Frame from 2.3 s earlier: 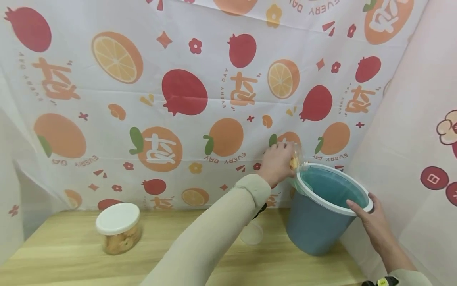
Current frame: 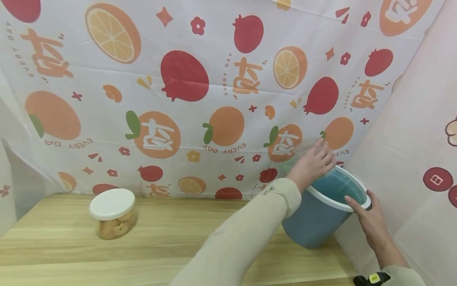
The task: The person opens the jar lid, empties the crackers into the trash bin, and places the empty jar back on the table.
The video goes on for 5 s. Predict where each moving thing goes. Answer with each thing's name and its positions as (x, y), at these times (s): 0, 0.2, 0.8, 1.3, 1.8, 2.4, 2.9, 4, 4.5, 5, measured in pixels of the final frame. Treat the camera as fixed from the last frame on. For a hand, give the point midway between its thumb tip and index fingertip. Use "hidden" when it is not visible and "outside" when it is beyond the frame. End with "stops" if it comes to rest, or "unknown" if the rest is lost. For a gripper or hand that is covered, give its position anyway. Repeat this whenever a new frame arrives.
small clear plastic jar: (313, 154) (314, 153) (313, 152) (316, 154) (314, 166) (290, 179) (248, 176) (213, 197) (216, 201) (217, 201)
left hand: (310, 164) (311, 168) (314, 171) (318, 174) (320, 170) (278, 169) (235, 178) (203, 194) (205, 200) (204, 200)

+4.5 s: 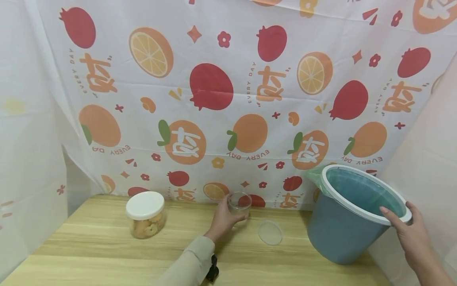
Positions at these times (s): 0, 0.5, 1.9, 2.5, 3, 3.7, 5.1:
cracker jar with white lid: (146, 215) (146, 215) (146, 215) (148, 214) (148, 215) (168, 222) (225, 228)
left hand: (228, 205) (228, 205) (150, 200) (132, 205) (134, 207) (155, 215) (212, 222)

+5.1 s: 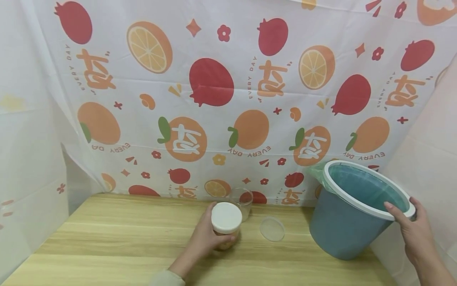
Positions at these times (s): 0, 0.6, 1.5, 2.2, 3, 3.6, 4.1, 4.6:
cracker jar with white lid: (226, 226) (241, 225) stops
left hand: (214, 220) (228, 219) (224, 222) stops
right hand: (392, 199) (392, 199) (366, 188) (279, 187) (251, 199) (236, 212) (233, 216) (233, 215)

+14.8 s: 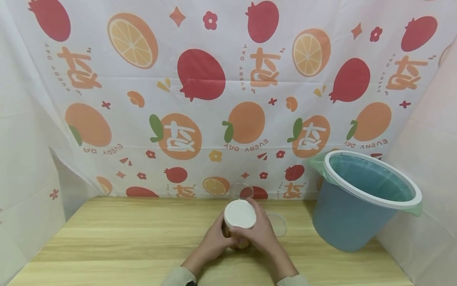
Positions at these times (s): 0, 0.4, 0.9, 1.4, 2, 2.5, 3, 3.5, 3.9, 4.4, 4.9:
right hand: (228, 213) (230, 212) (236, 215) (239, 217) (234, 215) (227, 213) (227, 212) (234, 214) (239, 215) (241, 216) (234, 213)

